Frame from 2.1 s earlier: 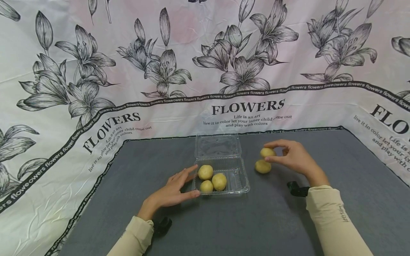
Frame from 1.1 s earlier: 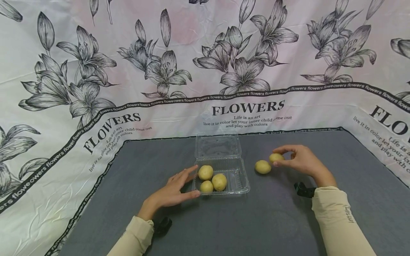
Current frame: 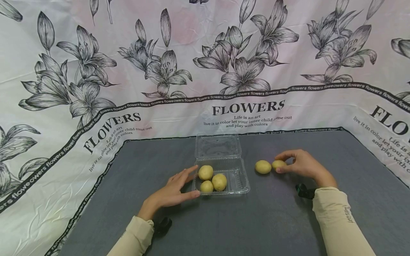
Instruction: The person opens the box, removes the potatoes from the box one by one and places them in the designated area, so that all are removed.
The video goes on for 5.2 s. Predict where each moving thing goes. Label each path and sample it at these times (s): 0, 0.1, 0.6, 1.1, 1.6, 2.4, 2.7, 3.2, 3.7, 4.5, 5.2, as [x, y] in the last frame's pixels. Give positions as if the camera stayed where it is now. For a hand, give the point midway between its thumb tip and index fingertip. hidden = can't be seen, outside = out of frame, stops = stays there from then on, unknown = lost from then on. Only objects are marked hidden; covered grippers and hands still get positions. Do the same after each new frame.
right hand: [276, 164] [276, 164] [276, 165] [276, 166] [276, 164] [268, 156] [261, 156] [245, 162] [237, 169] [224, 181] [222, 181]

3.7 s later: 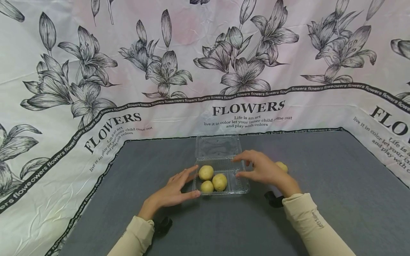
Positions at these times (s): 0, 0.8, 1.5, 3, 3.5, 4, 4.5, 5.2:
right hand: [237, 169] [224, 181] [223, 181] [219, 181] [219, 181] [219, 181] [221, 178] [222, 178]

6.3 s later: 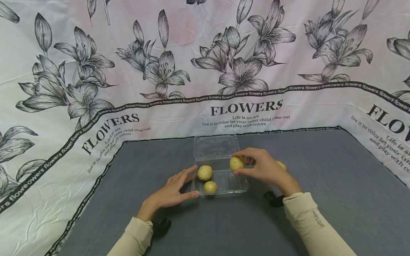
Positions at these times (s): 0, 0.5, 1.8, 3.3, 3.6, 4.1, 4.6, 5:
plump yellow potato: [237, 164] [248, 158] [277, 152] [292, 160] [295, 163] [295, 167] stops
right hand: [236, 165] [247, 158] [275, 150] [291, 157] [293, 160] [293, 164] stops

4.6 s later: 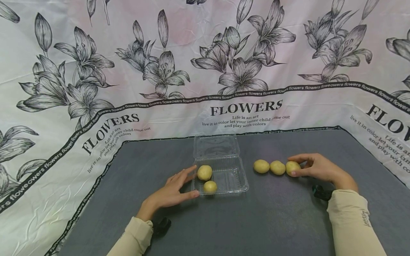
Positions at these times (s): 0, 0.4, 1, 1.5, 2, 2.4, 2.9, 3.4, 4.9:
right hand: [290, 165] [290, 166] [291, 163] [292, 156] [287, 153] [280, 153] [262, 157] [244, 164] [212, 184]

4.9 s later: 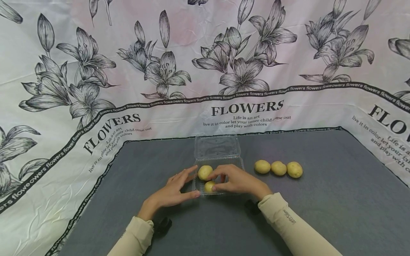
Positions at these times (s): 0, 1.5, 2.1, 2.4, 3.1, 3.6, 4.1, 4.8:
small yellow potato: [211, 187] [209, 186] [210, 185] [211, 185] [216, 178] [223, 174] [235, 172] [265, 163]
right hand: [213, 184] [209, 185] [210, 185] [211, 184] [217, 178] [225, 174] [236, 171] [266, 163]

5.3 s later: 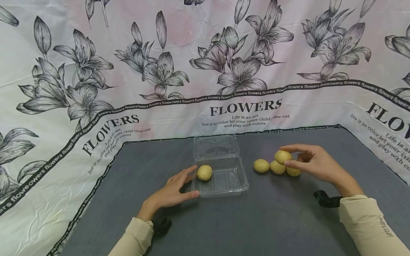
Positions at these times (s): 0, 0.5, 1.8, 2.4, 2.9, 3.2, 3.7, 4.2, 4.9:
small yellow potato: [283, 157] [292, 155] [308, 159] [310, 167] stops
right hand: [284, 156] [292, 154] [309, 157] [310, 164] [309, 165] [308, 166] [309, 165] [309, 157] [285, 155]

